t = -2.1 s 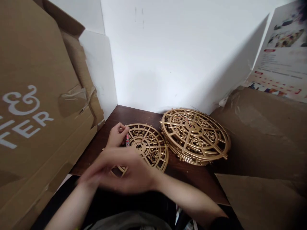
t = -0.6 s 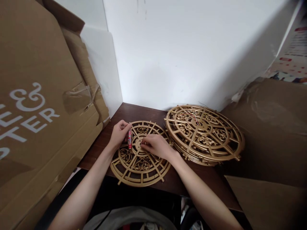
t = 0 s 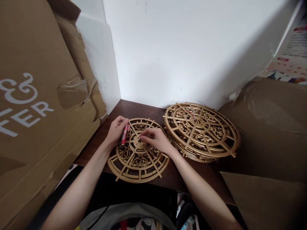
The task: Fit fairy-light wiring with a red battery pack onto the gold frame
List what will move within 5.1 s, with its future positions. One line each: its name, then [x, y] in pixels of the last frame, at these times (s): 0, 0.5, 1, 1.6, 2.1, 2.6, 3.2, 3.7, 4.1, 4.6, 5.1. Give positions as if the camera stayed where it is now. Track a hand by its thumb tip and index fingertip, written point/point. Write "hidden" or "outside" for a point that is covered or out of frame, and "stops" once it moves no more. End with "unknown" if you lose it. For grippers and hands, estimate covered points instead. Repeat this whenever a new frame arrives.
red battery pack: [125, 134] [127, 136] [125, 141] [126, 142] [126, 141] [126, 142] [126, 141] [128, 139] [128, 140] [133, 135] [130, 139]
thin fairy-light wires: [140, 136] [144, 131] [145, 132] [141, 131] [142, 132] [140, 134] [141, 135] [142, 133] stops
left hand: [131, 120]/[126, 123] [131, 121]/[132, 121] [143, 138]/[144, 136] [143, 136]/[140, 139] [141, 133]/[139, 134] [141, 133]/[139, 134] [142, 135]/[141, 134] [143, 136]/[143, 133] [142, 131]/[143, 132] [145, 135]/[145, 133] [144, 134]/[144, 135]
right hand: [140, 138]/[140, 139] [144, 131]/[145, 131] [148, 128]/[147, 127] [147, 129]/[151, 118] [146, 134]/[144, 130] [142, 137]/[141, 139] [142, 138]/[142, 140] [145, 134]/[143, 136] [145, 131]/[144, 133] [147, 132]/[146, 134] [147, 134]/[145, 135]

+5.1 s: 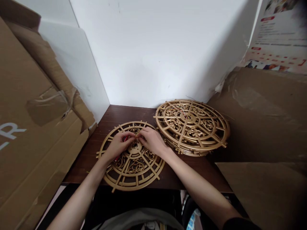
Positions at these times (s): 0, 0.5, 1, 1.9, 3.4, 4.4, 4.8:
right hand: [140, 138]/[138, 139] [138, 138]/[136, 140] [136, 139]/[135, 140] [137, 137]/[137, 139] [136, 138]/[130, 135] [134, 145]/[136, 147] [135, 143]/[136, 146]

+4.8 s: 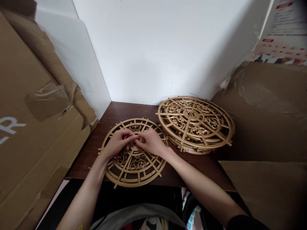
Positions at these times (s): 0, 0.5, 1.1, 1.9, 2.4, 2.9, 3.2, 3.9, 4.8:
thin fairy-light wires: [136, 138] [136, 136] [135, 136] [135, 133] [134, 130] [133, 133] stops
left hand: [139, 137]/[136, 140] [136, 137]/[137, 137] [134, 136]/[136, 136] [132, 133]/[130, 133] [131, 132]/[129, 132] [132, 133]/[131, 133] [133, 135]/[132, 134] [134, 135]/[133, 136] [135, 137]/[134, 137]
right hand: [136, 140]/[138, 143] [137, 136]/[138, 139] [138, 139]/[137, 141] [138, 135]/[139, 132] [137, 134]/[136, 127] [134, 137]/[133, 132] [133, 134]/[134, 134] stops

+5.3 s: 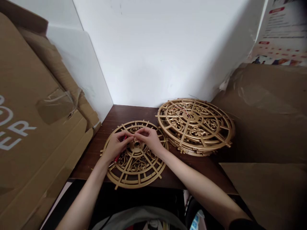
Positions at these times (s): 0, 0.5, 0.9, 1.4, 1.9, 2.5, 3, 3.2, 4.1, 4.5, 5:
red battery pack: [120, 149] [121, 149] [120, 149] [119, 150] [122, 147] [121, 147] [121, 149] [121, 148] [121, 146] [123, 152] [127, 146]
thin fairy-light wires: [134, 135] [134, 136] [133, 136] [132, 138] [132, 135] [131, 136] [133, 137] [133, 135] [132, 138] [129, 143] [129, 151]
left hand: [136, 139]/[134, 139] [135, 138]/[133, 138] [134, 137]/[132, 138] [132, 138]/[131, 138] [129, 136]/[126, 123] [128, 135]/[129, 130] [133, 139]/[134, 134] [132, 139]/[134, 133] [130, 136]/[130, 133] [129, 136]/[129, 134] [134, 132]/[133, 132]
right hand: [133, 135]/[136, 136] [134, 134]/[139, 135] [132, 137]/[135, 137] [130, 140]/[131, 140] [132, 138]/[133, 139] [133, 138]/[132, 138] [132, 137]/[133, 138] [133, 136]/[133, 137] [136, 139]/[133, 139] [131, 151]/[129, 153] [129, 156]/[132, 156]

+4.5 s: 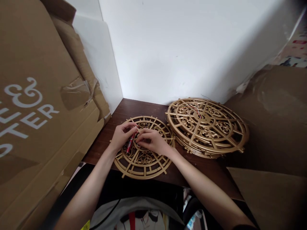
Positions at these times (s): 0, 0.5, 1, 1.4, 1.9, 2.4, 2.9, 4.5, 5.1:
red battery pack: [130, 143] [135, 138] [137, 137] [137, 138] [137, 137] [134, 140] [134, 134] [131, 135] [131, 134]
thin fairy-light wires: [138, 136] [137, 144] [136, 145] [136, 147] [136, 145] [142, 130] [142, 129] [143, 132] [145, 128]
left hand: [138, 129]/[138, 127] [143, 125]/[141, 125] [143, 124]/[142, 125] [142, 124]/[141, 125] [140, 125]/[140, 126] [142, 126]/[141, 126] [139, 123]/[140, 122] [145, 129]/[143, 127] [145, 130]/[145, 127]
right hand: [139, 143]/[137, 145] [136, 148]/[139, 148] [136, 147]/[140, 149] [136, 148]/[140, 149] [137, 146]/[140, 147] [142, 131]/[142, 133] [144, 129]/[143, 132] [141, 139]/[142, 141] [148, 127]/[145, 127]

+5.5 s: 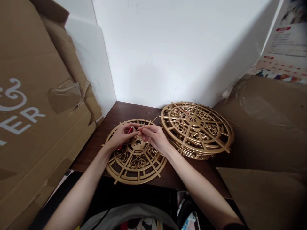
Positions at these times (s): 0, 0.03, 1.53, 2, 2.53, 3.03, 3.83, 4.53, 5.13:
red battery pack: hidden hidden [122, 145] [120, 145] [123, 138] [124, 139] stops
right hand: [143, 130]/[139, 130] [143, 130]/[139, 130] [137, 135]/[134, 136] [140, 133]/[137, 130] [140, 132]/[138, 133] [140, 131]/[139, 132] stops

